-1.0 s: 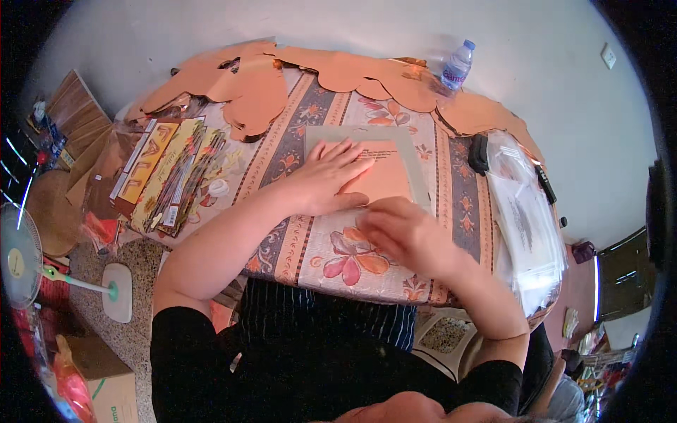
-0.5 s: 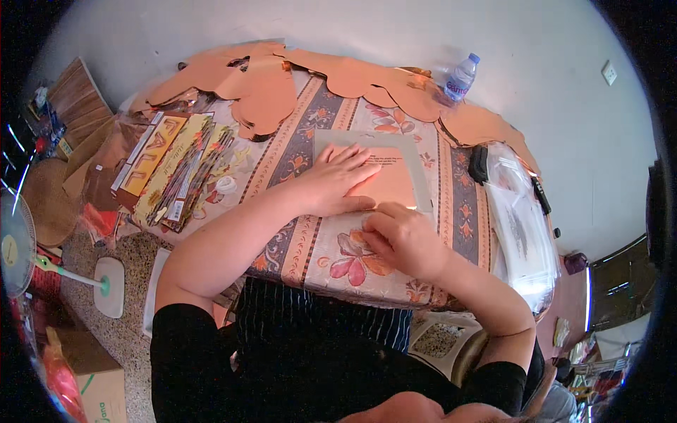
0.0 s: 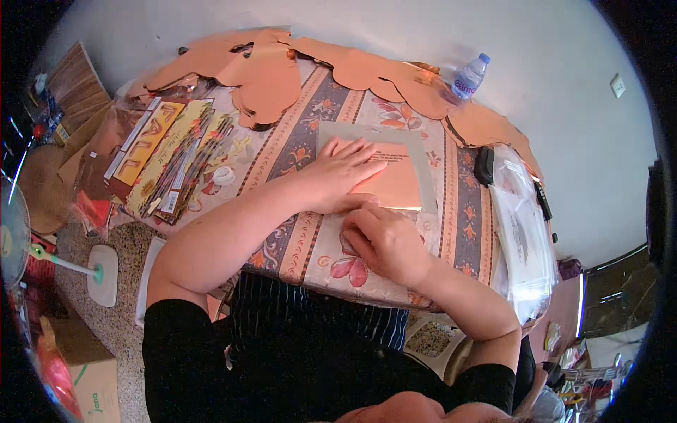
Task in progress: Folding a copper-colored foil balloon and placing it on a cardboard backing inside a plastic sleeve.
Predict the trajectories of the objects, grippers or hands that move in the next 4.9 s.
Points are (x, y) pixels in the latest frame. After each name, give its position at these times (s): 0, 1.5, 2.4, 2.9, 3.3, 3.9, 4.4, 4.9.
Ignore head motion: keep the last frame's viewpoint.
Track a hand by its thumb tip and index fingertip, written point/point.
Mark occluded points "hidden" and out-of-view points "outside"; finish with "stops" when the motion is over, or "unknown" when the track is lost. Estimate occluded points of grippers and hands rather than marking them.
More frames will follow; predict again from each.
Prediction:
clear plastic sleeve with cardboard backing and folded copper foil balloon: (376, 169) (379, 170) (385, 176) (389, 180) (363, 210) (362, 216) (358, 215) (357, 213)
right hand: (352, 234)/(353, 226) (354, 235)/(353, 224) (572, 155)/(563, 149) (479, 217)/(488, 226) (432, 308)/(436, 271) (417, 284)/(419, 276) (415, 256)/(418, 256) (419, 255)/(426, 245)

